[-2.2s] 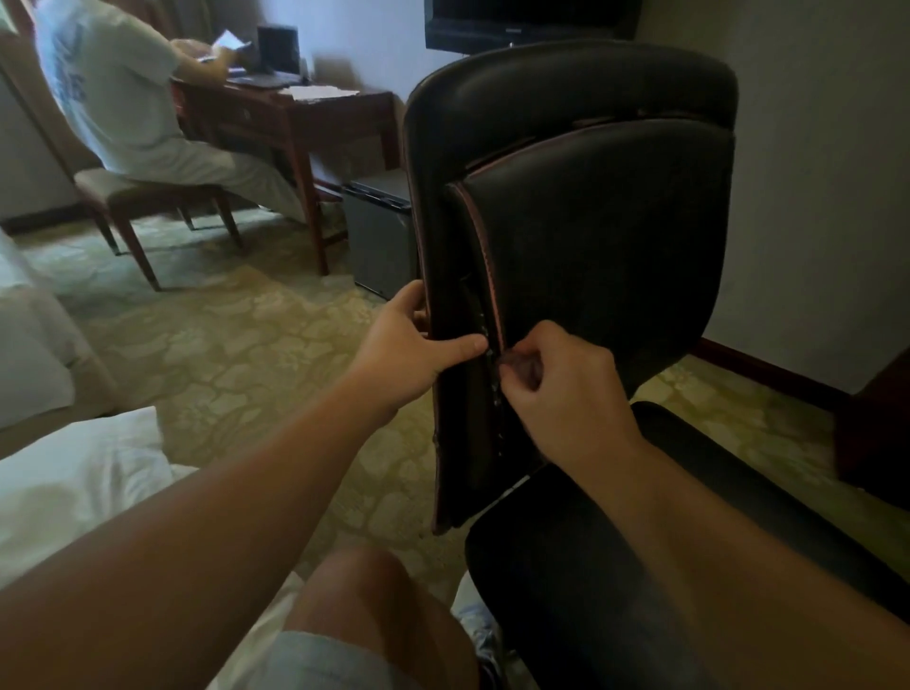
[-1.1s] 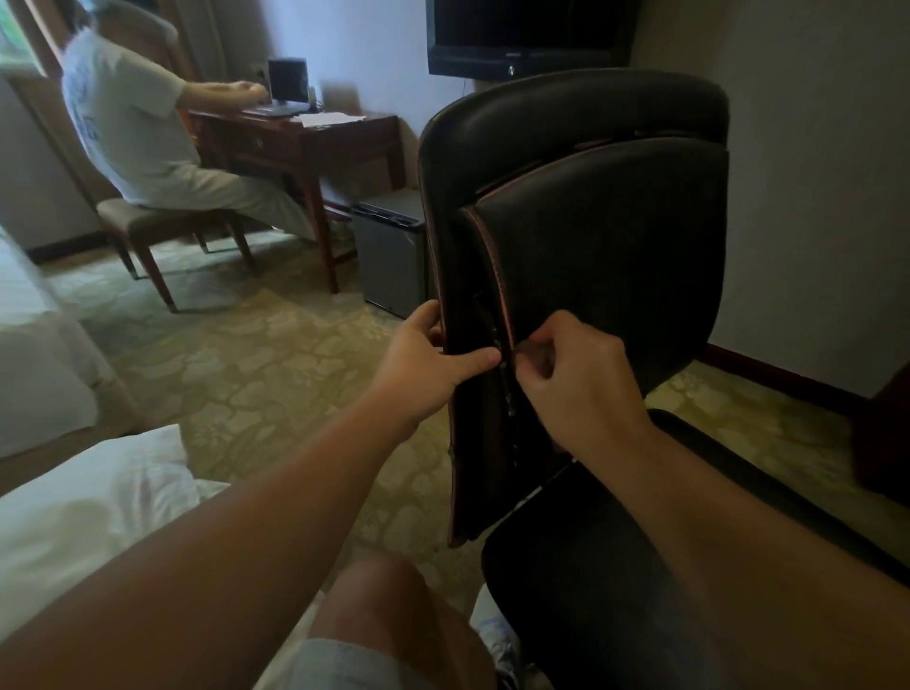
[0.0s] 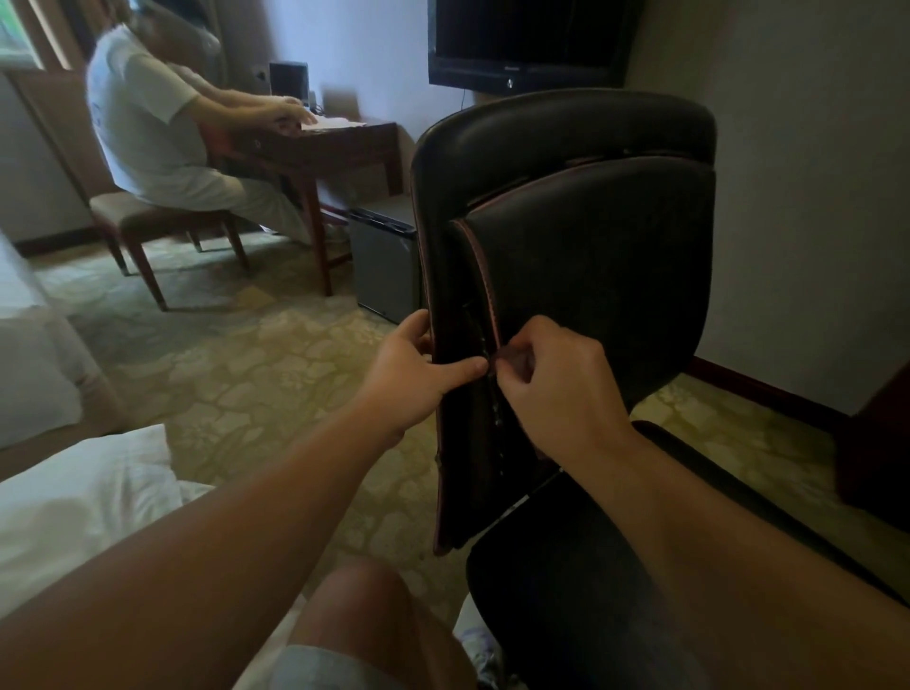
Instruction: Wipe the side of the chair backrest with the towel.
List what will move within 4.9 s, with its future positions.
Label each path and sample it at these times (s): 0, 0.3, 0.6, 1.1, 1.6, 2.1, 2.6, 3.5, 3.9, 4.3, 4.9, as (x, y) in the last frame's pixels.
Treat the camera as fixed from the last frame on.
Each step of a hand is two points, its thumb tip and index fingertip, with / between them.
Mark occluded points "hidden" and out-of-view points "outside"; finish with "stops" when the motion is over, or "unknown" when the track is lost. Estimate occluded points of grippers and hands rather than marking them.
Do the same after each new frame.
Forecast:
small dark brown towel: (518, 363) (532, 347) (522, 351) (514, 344) (515, 339) (519, 328) (526, 308) (508, 312) (518, 297) (523, 283) (508, 284)
left hand: (483, 362)/(466, 320) (486, 361)/(469, 318) (486, 362)/(467, 318) (484, 363)/(467, 317) (484, 364)/(468, 319) (484, 338)/(469, 284) (475, 335)/(467, 272) (476, 313)/(461, 261) (476, 311)/(463, 258) (474, 300)/(465, 248) (483, 302)/(465, 232)
right hand: (500, 351)/(508, 346) (512, 336)/(521, 336) (504, 342)/(513, 340) (499, 334)/(507, 332) (495, 330)/(503, 324) (497, 324)/(504, 314) (502, 305)/(508, 296) (485, 306)/(493, 296) (494, 291)/(501, 279) (496, 284)/(505, 270) (487, 282)/(493, 268)

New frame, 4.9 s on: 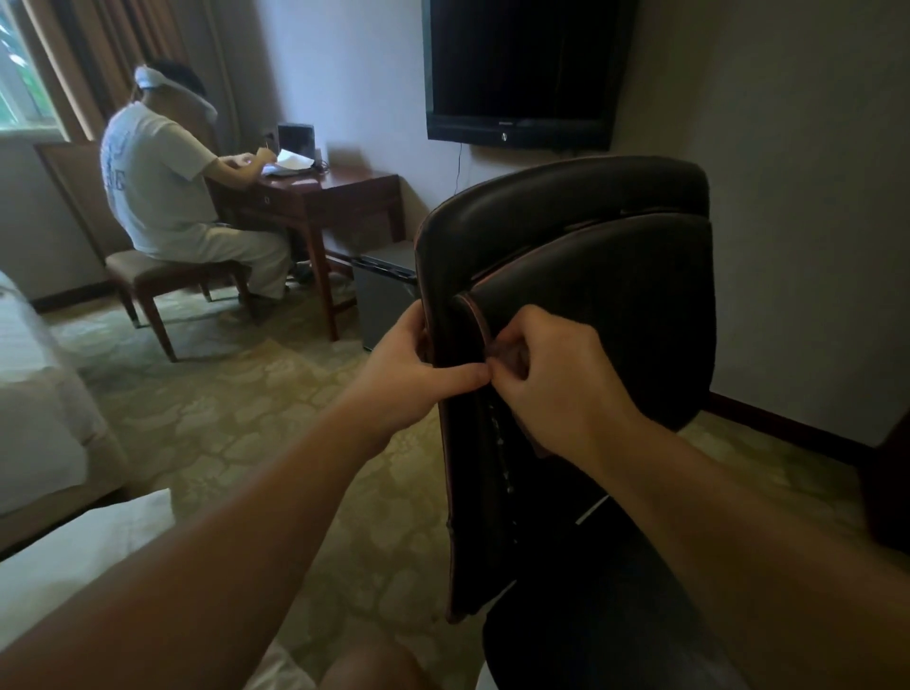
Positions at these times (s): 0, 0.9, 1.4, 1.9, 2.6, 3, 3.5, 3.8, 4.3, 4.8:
small dark brown towel: (512, 357) (514, 328) (498, 331) (502, 316) (489, 311) (490, 310) (482, 301) (482, 299) (525, 276) (496, 271)
left hand: (488, 374)/(467, 305) (477, 348)/(472, 314) (462, 344)/(465, 302) (458, 341)/(463, 306) (455, 341)/(461, 309) (463, 341)/(464, 308) (464, 348)/(462, 310) (459, 350)/(464, 312) (449, 278)/(439, 222) (480, 318)/(450, 270)
right hand: (491, 355)/(496, 342) (482, 327)/(489, 319) (473, 324)/(479, 319) (468, 307)/(473, 296) (459, 307)/(463, 304) (465, 305)/(465, 303) (454, 295)/(453, 291) (451, 295)/(453, 299) (494, 282)/(496, 258) (469, 271)/(468, 265)

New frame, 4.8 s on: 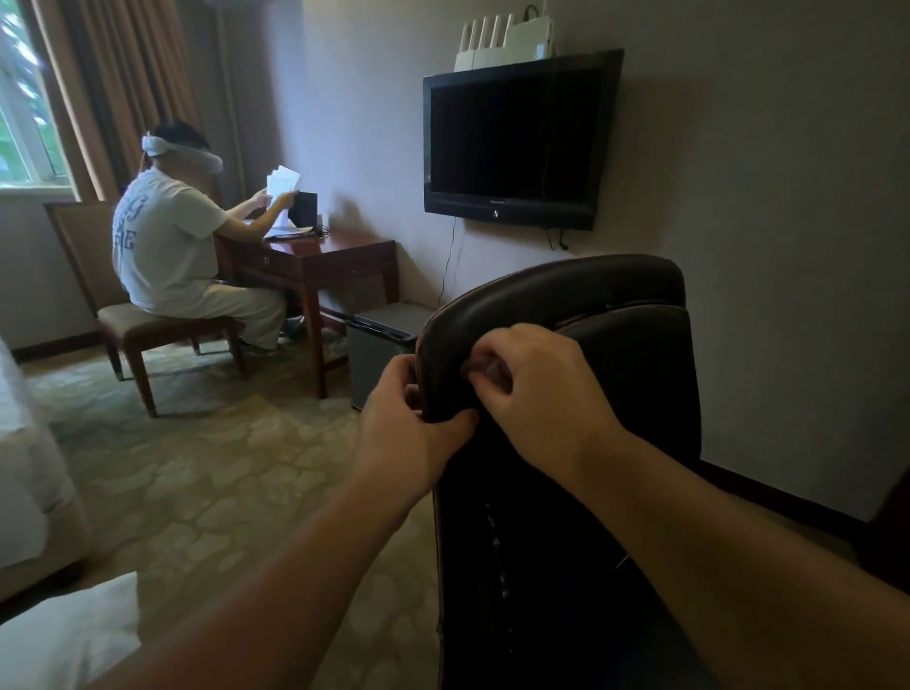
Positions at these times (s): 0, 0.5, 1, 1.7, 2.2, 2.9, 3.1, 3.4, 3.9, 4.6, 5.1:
small dark brown towel: (493, 373) (501, 404) (511, 394) (524, 368) (533, 344) (558, 330) (554, 328) (566, 331) (622, 346) (566, 317) (563, 323)
left hand: (477, 416)/(449, 369) (471, 416)/(447, 369) (474, 411)/(451, 360) (478, 405)/(457, 360) (482, 391)/(465, 348) (497, 367)/(484, 331) (498, 366)/(484, 333) (500, 364)/(485, 330) (577, 407)/(573, 362) (576, 400)/(578, 393) (567, 391)/(559, 386)
right hand: (467, 372)/(466, 366) (477, 402)/(474, 396) (488, 383)/(487, 379) (499, 368)/(502, 363) (507, 343)/(513, 345) (540, 328)/(547, 331) (538, 324)/(546, 328) (544, 331)/(550, 330) (603, 346)/(605, 336) (543, 312)/(550, 315) (546, 321)/(541, 318)

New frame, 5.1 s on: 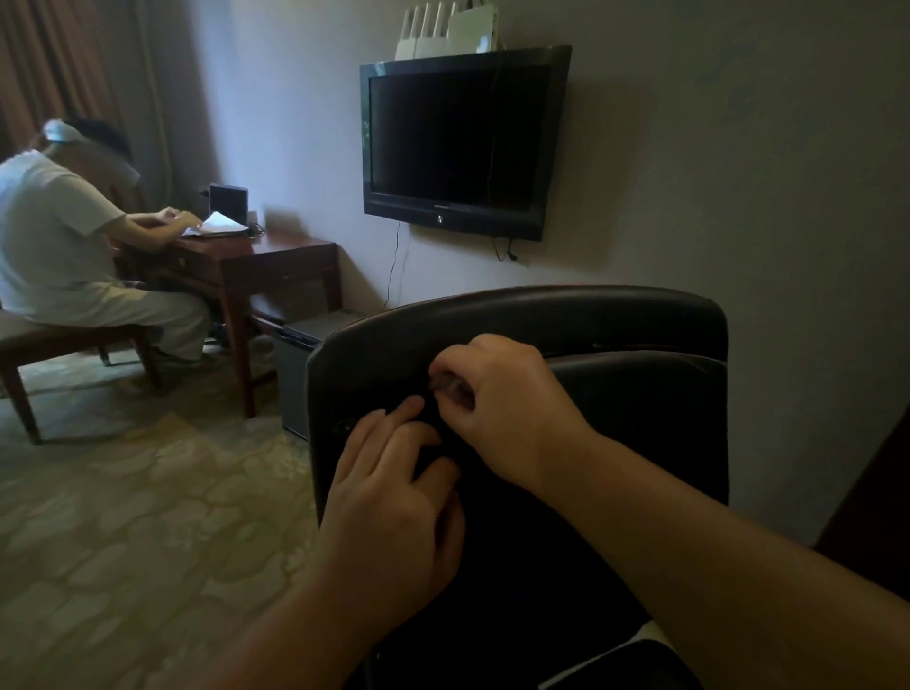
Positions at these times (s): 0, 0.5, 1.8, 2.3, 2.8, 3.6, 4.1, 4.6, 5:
small dark brown towel: (455, 390) (481, 373) (530, 393) (721, 465) (817, 434) (762, 383) (761, 372) (746, 379) (747, 364)
left hand: (456, 491)/(451, 476) (466, 493)/(458, 481) (490, 467)/(490, 442) (518, 473)/(513, 445) (705, 467)/(720, 428) (705, 465)/(702, 429) (704, 470)/(707, 433) stops
right hand: (430, 388)/(425, 381) (453, 373)/(451, 371) (499, 361)/(501, 363) (709, 420)/(719, 408) (805, 389)/(805, 391) (744, 368)/(735, 369) (755, 357)/(741, 359) (741, 366)/(733, 373) (741, 349)/(735, 357)

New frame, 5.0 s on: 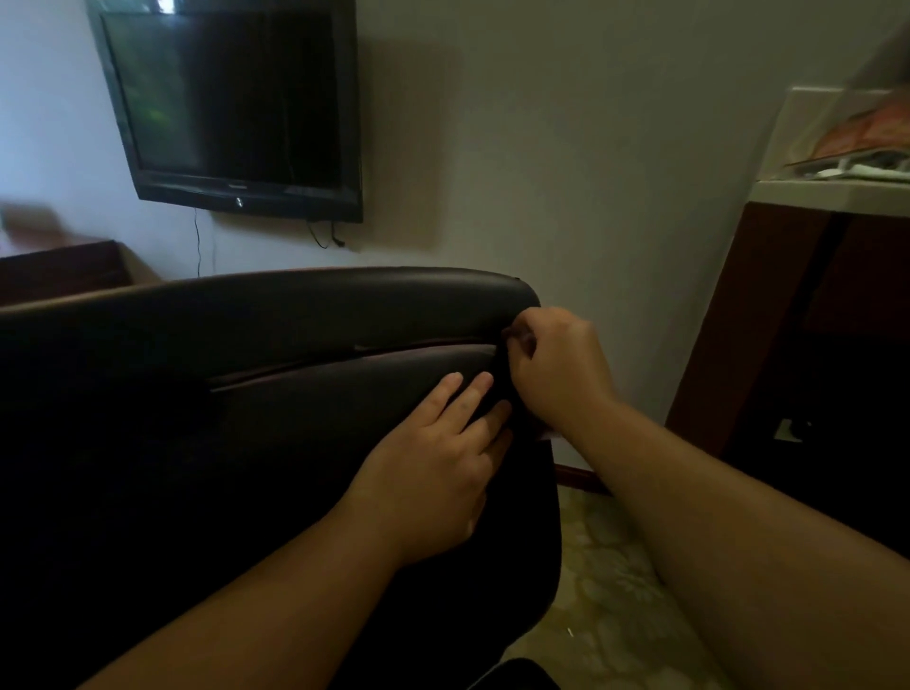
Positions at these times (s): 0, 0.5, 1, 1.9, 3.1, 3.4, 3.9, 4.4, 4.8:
small dark brown towel: (522, 346) (514, 340) (506, 351) (499, 349) (488, 371) (483, 371) (452, 379) (455, 376) (449, 384)
left hand: (483, 487)/(496, 430) (503, 476)/(528, 409) (502, 480)/(528, 410) (492, 490)/(519, 426) (490, 495)/(518, 421) (483, 498)/(502, 457) (345, 542)/(378, 463) (354, 530)/(388, 455) (357, 526)/(394, 453)
right hand: (514, 329)/(511, 339) (505, 330)/(497, 334) (490, 342)/(485, 347) (479, 340)/(475, 346) (455, 346)/(446, 349) (456, 331)/(455, 340) (420, 352)/(417, 355) (427, 338)/(423, 340) (421, 345)/(418, 342)

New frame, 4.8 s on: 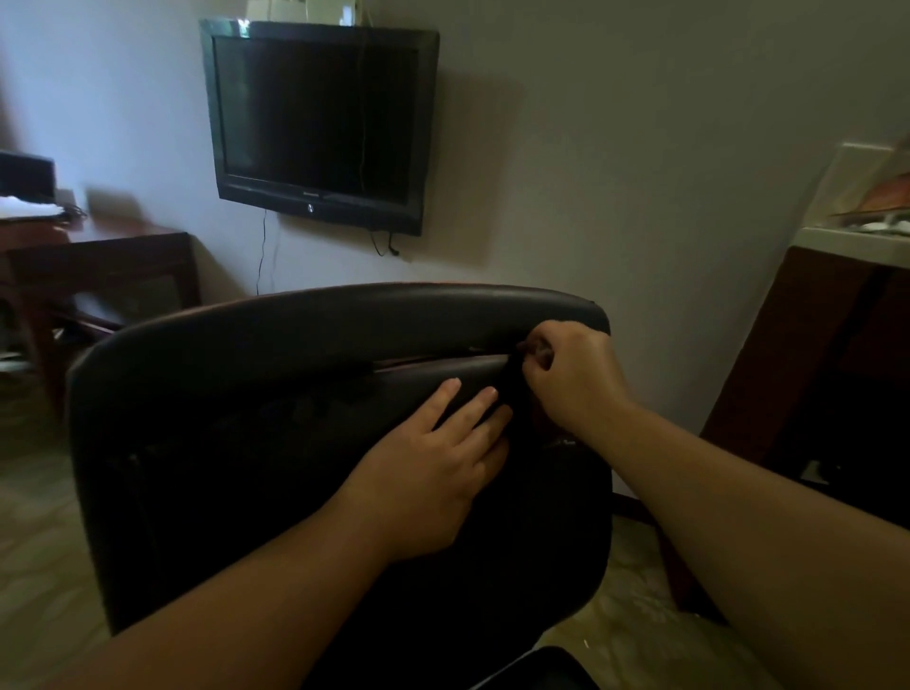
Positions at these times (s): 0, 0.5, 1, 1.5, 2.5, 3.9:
small dark brown towel: (545, 384) (536, 383) (527, 380) (522, 379) (504, 371) (478, 373)
left hand: (471, 488)/(497, 436) (469, 488)/(497, 434) (465, 493)/(494, 440) (466, 490)/(498, 437) (481, 487)/(521, 426) (483, 487)/(525, 429)
right hand: (524, 350)/(521, 348) (525, 348)/(522, 353) (513, 349)/(510, 349) (509, 348)/(503, 349) (489, 344)/(481, 340) (459, 348)/(450, 347)

